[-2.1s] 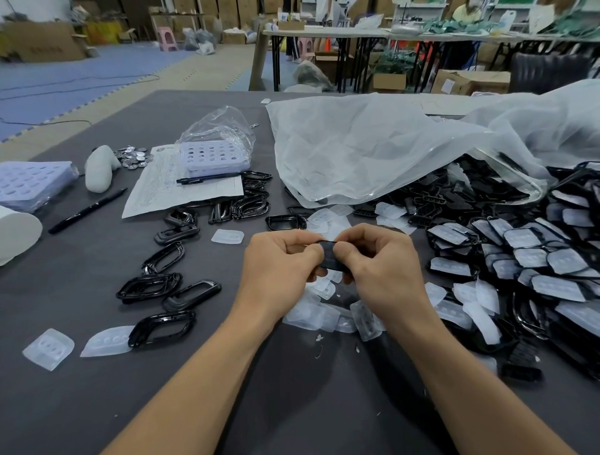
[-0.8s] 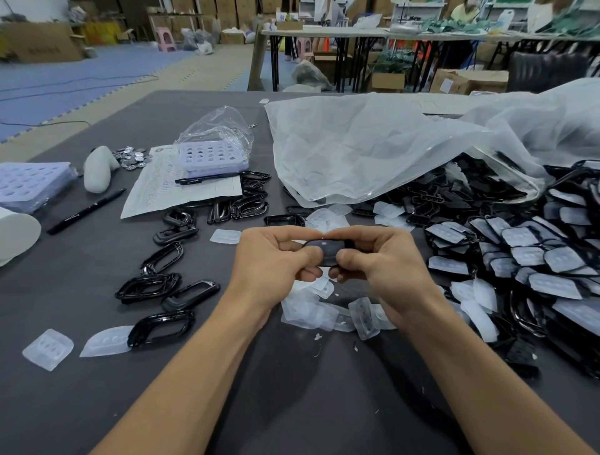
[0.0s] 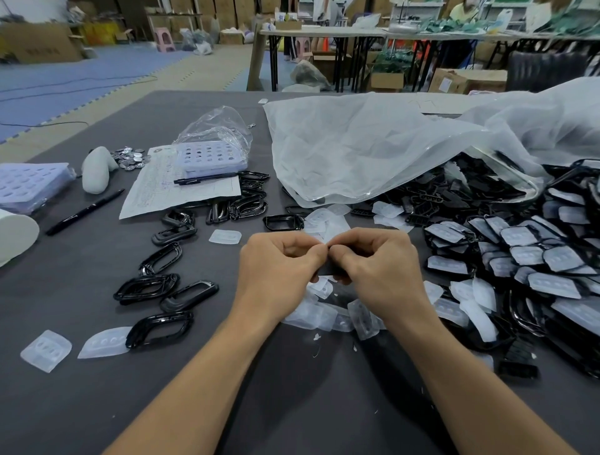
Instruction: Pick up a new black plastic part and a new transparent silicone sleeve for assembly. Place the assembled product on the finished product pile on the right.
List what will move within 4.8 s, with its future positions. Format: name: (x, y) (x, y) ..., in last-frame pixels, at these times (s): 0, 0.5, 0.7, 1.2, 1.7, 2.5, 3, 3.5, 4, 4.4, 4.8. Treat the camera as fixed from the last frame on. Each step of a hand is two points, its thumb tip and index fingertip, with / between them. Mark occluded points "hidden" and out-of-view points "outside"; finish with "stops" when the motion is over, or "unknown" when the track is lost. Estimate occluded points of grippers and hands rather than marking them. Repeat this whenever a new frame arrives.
black key fob shell with translucent silicone pad: (330, 260) (329, 257) (328, 257) (328, 256) (326, 259) (327, 263) (329, 257) (331, 258) (329, 258) (379, 236) (417, 231)
left hand: (323, 248)/(331, 245) (313, 253)/(324, 244) (309, 255)/(321, 244) (308, 270)/(329, 245) (314, 269)/(327, 251) (319, 254)/(327, 252) (316, 249)/(328, 244) (317, 249)/(326, 247) (315, 250)/(326, 246) (308, 239)/(314, 235) (257, 237)/(273, 216)
right hand: (334, 250)/(323, 252) (345, 246)/(329, 247) (334, 264)/(324, 246) (346, 260)/(326, 244) (335, 265)/(323, 248) (334, 253)/(326, 252) (346, 262)/(324, 248) (346, 263)/(324, 249) (340, 256)/(324, 242) (379, 248)/(377, 223) (394, 240)/(403, 209)

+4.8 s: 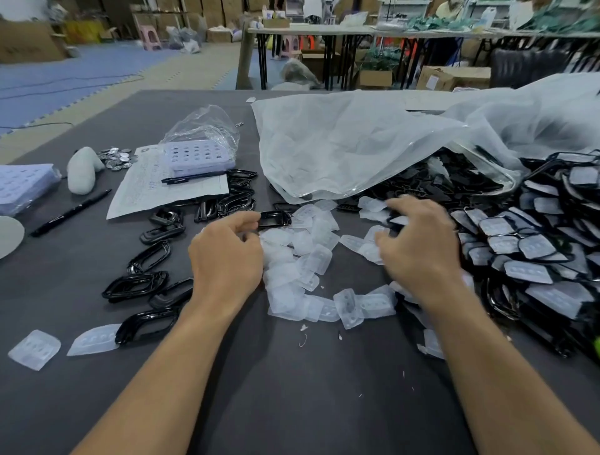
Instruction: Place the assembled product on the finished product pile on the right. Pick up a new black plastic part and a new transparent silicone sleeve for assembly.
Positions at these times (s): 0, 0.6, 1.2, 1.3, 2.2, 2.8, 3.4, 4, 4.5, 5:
glossy black oval plastic frame: (235, 204) (222, 208) hidden hidden (294, 232) (302, 221) (294, 227) (302, 216) (299, 223) (289, 219)
black plastic button insert: hidden hidden hidden hidden (335, 208) (319, 228) (306, 229) (313, 227) (307, 235) (319, 216)
left hand: (245, 233)/(260, 212) (230, 236)/(239, 223) (219, 213)/(222, 219) (226, 209)/(233, 218) (289, 234)/(295, 222) (293, 237)/(303, 217) (288, 224)/(295, 210) (303, 226)/(303, 218) (295, 230)/(298, 229) (293, 231)/(299, 219)
right hand: (378, 233)/(387, 203) (318, 261)/(319, 262) (346, 228)/(340, 235) (369, 216)/(354, 214) (341, 205)/(334, 210) (322, 241)/(318, 215) (309, 239)/(304, 223) (319, 230)/(306, 223) (309, 237)/(301, 227) (320, 222)/(317, 211)

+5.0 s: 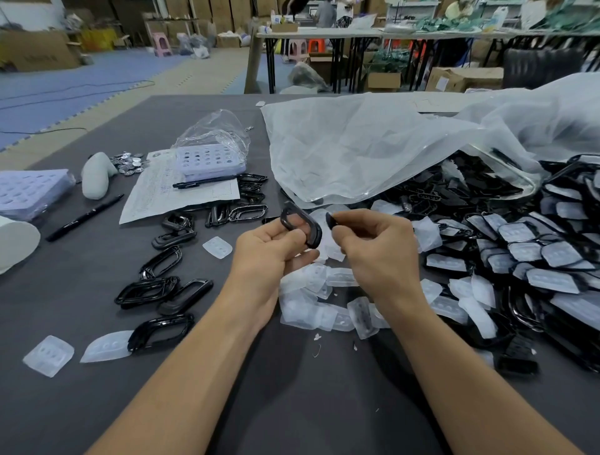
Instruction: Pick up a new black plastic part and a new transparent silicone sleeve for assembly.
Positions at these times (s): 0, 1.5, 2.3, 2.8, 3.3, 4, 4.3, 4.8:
glossy black oval plastic frame: (301, 225) (319, 236) (313, 240) (311, 239) (305, 228) (297, 225) (281, 219) (277, 223)
black plastic button insert: (331, 221) (322, 236) (313, 238) (311, 237) (305, 227) (297, 225) (281, 219) (277, 223)
left hand: (305, 236)/(311, 224) (315, 236)/(316, 228) (310, 239)/(306, 222) (308, 238)/(310, 219) (299, 223)/(301, 211) (292, 225)/(299, 208) (277, 226)/(275, 204) (266, 225)/(270, 210)
right hand: (333, 228)/(329, 216) (318, 253)/(312, 236) (316, 246)/(310, 255) (313, 248)/(315, 257) (309, 239)/(308, 246) (324, 225)/(321, 224) (292, 279)/(288, 259) (310, 260)/(319, 252)

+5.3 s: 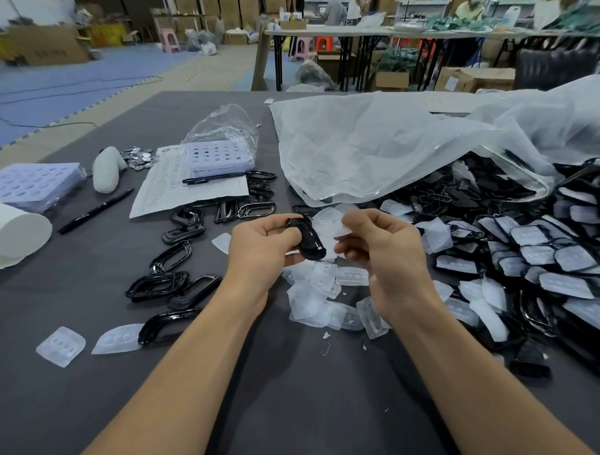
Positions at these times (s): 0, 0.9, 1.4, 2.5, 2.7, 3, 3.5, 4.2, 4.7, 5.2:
glossy black oval plastic frame: (306, 238) (323, 243) (323, 243) (323, 241) (320, 242) (324, 249) (328, 249) (326, 246) (323, 243) (325, 237)
black plastic button insert: (306, 238) (324, 248) (323, 243) (323, 241) (320, 242) hidden hidden hidden hidden hidden
translucent silicone sleeve: (336, 225) (328, 227) (321, 228) (336, 234) (339, 234) (323, 242) (327, 245) (324, 243) (321, 242) (325, 235)
left hand: (297, 237)/(303, 223) (319, 236)/(320, 222) (313, 241)/(319, 222) (314, 239)/(320, 221) (311, 240)/(317, 222) (315, 241)/(324, 226) (314, 247)/(331, 230) (318, 242)/(325, 227) (313, 239)/(320, 227) (312, 229)/(319, 223)
right hand: (339, 217)/(343, 221) (326, 229)/(338, 238) (331, 218)/(328, 225) (340, 243)/(346, 236) (338, 237)/(352, 235) (327, 244)/(332, 247) (333, 246)/(340, 252) (332, 244)/(338, 245) (326, 243)/(327, 242) (324, 238)/(323, 232)

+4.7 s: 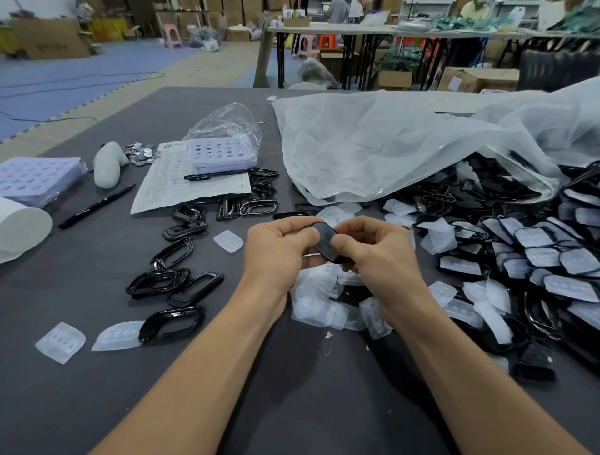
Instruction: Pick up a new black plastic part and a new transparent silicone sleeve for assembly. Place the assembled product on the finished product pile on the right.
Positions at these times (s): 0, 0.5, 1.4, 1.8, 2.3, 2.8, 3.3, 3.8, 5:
glossy black oval plastic frame: (327, 242) (330, 235) (341, 248) (337, 241) (335, 243) (337, 242) (365, 241) (473, 263) (480, 262)
translucent silicone sleeve: (325, 240) (329, 234) (341, 248) (335, 240) (333, 243) (335, 242) (364, 240) (475, 261) (480, 260)
left hand: (317, 237)/(325, 226) (316, 227)/(323, 221) (333, 234)/(342, 239) (323, 228)/(334, 235) (317, 248)/(329, 240) (319, 249)/(327, 241) (323, 233)/(331, 234) (315, 248)/(316, 218) (299, 237)/(293, 217)
right hand: (330, 241)/(331, 241) (328, 237)/(328, 231) (342, 230)/(340, 223) (336, 240)/(330, 224) (350, 244)/(331, 230) (352, 238)/(333, 228) (361, 253)/(354, 224) (495, 266)/(461, 236) (400, 200)/(378, 205)

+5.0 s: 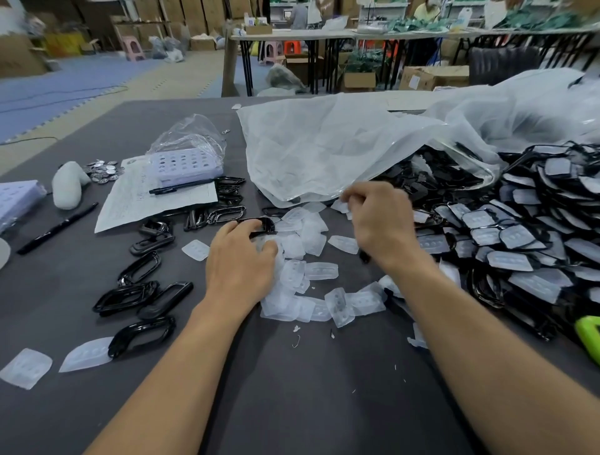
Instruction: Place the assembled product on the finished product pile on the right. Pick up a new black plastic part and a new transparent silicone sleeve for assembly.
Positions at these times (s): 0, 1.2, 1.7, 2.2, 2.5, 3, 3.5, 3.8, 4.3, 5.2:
black plastic button insert: hidden (321, 254) (311, 245) (287, 253) (281, 245) (285, 246) (273, 238) (288, 238) (279, 237) (272, 249)
glossy black oval plastic frame: (166, 300) (166, 300) (185, 289) (203, 279) (255, 247) (273, 260) (269, 246) (281, 243) (276, 245) (272, 257)
left hand: (266, 240)/(260, 221) (286, 251)/(295, 236) (207, 242)/(220, 238) (192, 286)/(212, 264) (256, 256)/(273, 226) (277, 250)/(271, 231) (265, 236)/(257, 234) (285, 246)/(282, 237) (276, 249)/(282, 244) (268, 270)/(274, 235)
right hand: (356, 196)/(337, 202) (330, 239)/(319, 236) (311, 248)/(308, 247) (293, 260)/(286, 259) (285, 248)/(281, 255) (294, 251)/(279, 251) (282, 259)/(266, 244) (294, 251)/(280, 242) (296, 243)/(286, 237) (292, 254)/(283, 246)

